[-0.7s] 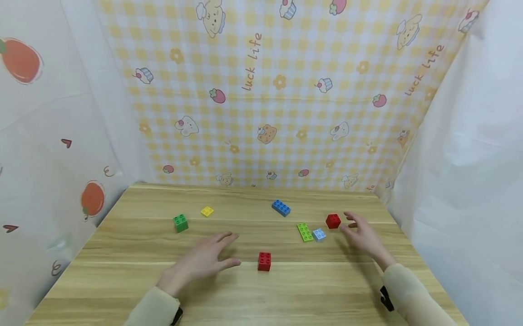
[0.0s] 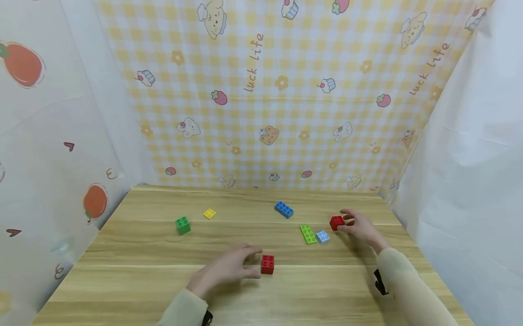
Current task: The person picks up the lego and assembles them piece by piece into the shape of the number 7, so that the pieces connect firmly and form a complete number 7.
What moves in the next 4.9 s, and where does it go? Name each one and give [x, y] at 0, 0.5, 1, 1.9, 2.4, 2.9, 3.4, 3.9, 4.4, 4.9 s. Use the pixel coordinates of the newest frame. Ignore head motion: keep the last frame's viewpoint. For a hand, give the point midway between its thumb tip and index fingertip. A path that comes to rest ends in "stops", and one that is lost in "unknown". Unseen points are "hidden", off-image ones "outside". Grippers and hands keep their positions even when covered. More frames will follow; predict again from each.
red square lego brick: [337, 223] [337, 222] [337, 221] [337, 214] [328, 218] [306, 228] [291, 237] [285, 241] [276, 248] [272, 252]
right hand: [337, 220] [334, 221] [334, 223] [333, 215] [323, 220] [301, 231] [284, 240] [278, 244] [267, 253] [264, 256]

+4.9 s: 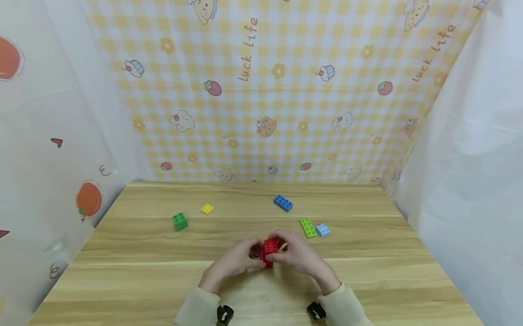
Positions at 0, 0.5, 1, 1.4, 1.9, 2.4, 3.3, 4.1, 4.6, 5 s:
left hand: [265, 260] [264, 259] [264, 261] [264, 261] [263, 261] [264, 261] [226, 226] [177, 209] [175, 220] [174, 223]

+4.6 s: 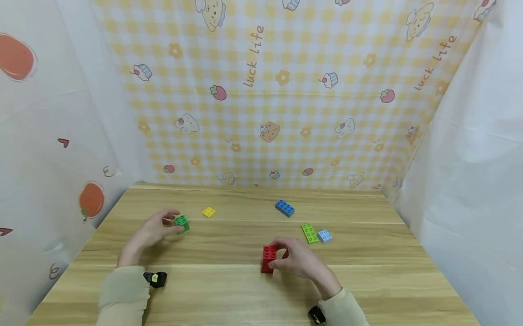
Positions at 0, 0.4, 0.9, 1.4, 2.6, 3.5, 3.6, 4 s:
dark green square lego brick: [181, 224] [181, 224] [183, 222] [198, 218] [250, 239] [267, 243] [268, 243] [271, 244]
left hand: [177, 222] [176, 225] [180, 221] [195, 217] [248, 240] [266, 246] [268, 246] [271, 247]

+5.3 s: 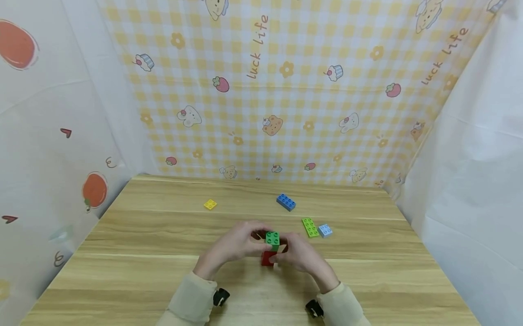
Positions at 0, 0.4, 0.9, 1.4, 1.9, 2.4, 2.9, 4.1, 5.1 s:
right hand: [265, 256] [264, 256] [265, 255] [265, 256] [265, 255] [284, 247] [310, 236] [309, 231] [300, 232]

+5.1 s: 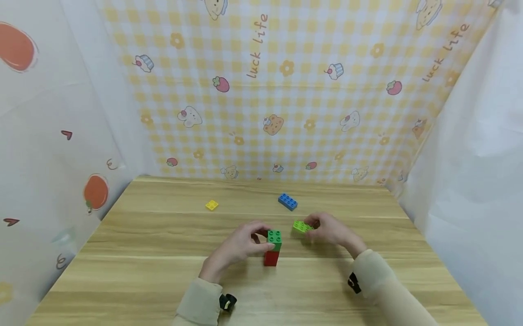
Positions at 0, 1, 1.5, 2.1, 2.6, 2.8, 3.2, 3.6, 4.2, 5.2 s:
lime green long lego plate: [303, 227] [284, 218] [272, 228] [268, 233] [266, 235] stops
left hand: [272, 242] [270, 243] [272, 243] [269, 245] [269, 244] [270, 244] [270, 243] [271, 242] [270, 243] [258, 239]
right hand: [302, 232] [283, 223] [270, 233] [266, 238] [264, 239] [265, 239] [266, 241] stops

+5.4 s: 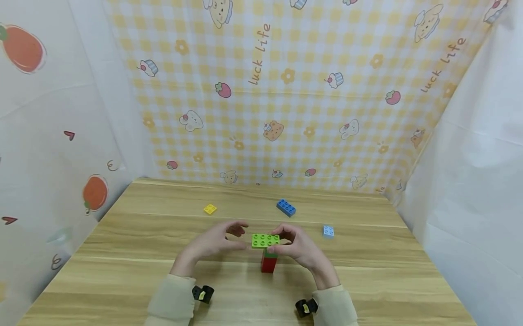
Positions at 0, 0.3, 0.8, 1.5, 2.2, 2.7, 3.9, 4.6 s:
small yellow lego plate: [210, 209] [210, 209] [210, 209] [210, 210] [209, 212] [213, 212] [240, 232] [245, 238]
left hand: [244, 237] [227, 228] [208, 218] [207, 212] [207, 215] [212, 215] [242, 237] [248, 243]

